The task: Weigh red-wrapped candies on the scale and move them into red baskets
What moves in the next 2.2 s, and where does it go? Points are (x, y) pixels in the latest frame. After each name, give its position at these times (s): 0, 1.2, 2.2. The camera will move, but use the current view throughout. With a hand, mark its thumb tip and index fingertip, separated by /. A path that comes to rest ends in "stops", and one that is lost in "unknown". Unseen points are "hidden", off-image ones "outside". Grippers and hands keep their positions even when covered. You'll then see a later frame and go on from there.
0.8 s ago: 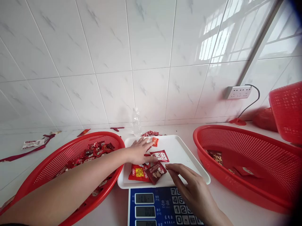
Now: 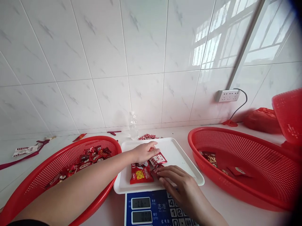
left hand: (161, 151)/(158, 144) (129, 140)/(130, 137) (110, 148)/(109, 154)
right hand: (163, 177)/(156, 176) (164, 175)/(158, 166) (164, 177)/(158, 166)

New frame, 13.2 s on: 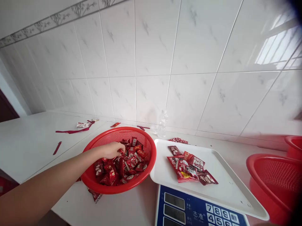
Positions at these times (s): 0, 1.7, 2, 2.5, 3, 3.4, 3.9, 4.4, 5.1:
bunch of red and white candy packets: hidden hidden hidden hidden (137, 146) (139, 139) (177, 153) (185, 145) (152, 131)
left hand: (120, 154)/(125, 155) (135, 152)/(138, 143) (134, 148)/(136, 146) (143, 162)/(139, 146) (137, 149)/(139, 145) (139, 139)/(138, 138) (179, 151)/(182, 156) (187, 143)/(195, 144) (156, 130)/(153, 122)

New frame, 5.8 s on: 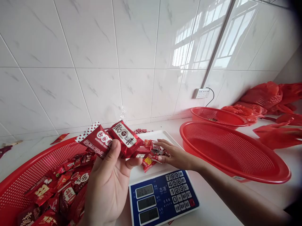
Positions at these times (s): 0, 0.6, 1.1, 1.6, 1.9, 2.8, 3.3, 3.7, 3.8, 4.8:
large red LOVE snack packet: (148, 162) (148, 162) (148, 162) (148, 162) (148, 162) (143, 163) (183, 140) hidden hidden hidden
dark red candy packet: hidden hidden (158, 151) (199, 137) (203, 139) (219, 150) stops
bunch of red and white candy packets: (116, 141) (119, 142) (117, 143) (110, 143) (102, 143) (96, 145) (119, 142) (133, 142) (139, 142) (147, 150)
left hand: (121, 138)/(121, 137) (125, 139)/(126, 140) (123, 139)/(125, 142) (116, 140)/(117, 145) (105, 139)/(104, 141) (99, 141)/(99, 139) (121, 141)/(119, 138) (138, 141)/(135, 138) (143, 141)/(140, 138) (145, 144)/(141, 137)
right hand: (157, 158)/(152, 144) (150, 165)/(146, 148) (152, 153)/(155, 150) (188, 131)/(194, 136) (182, 134)/(182, 130) (132, 157)/(133, 153) (174, 132)/(175, 132) unknown

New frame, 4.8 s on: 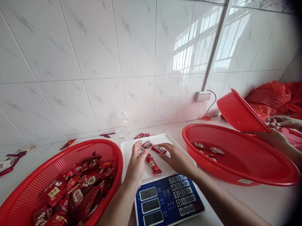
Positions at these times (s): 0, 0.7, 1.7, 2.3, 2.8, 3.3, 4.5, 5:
shiny red candy packet: hidden hidden hidden hidden (106, 164) (122, 156) (154, 161) (154, 161)
left hand: (147, 147)/(144, 140) (135, 141)/(137, 135) (175, 197)/(180, 187) (101, 186)/(101, 177) (107, 168)/(106, 170) (125, 151)/(122, 152) (108, 169)/(107, 163) (103, 172)/(99, 178)
right hand: (159, 152)/(156, 145) (153, 153)/(147, 145) (153, 161)/(145, 154) unknown

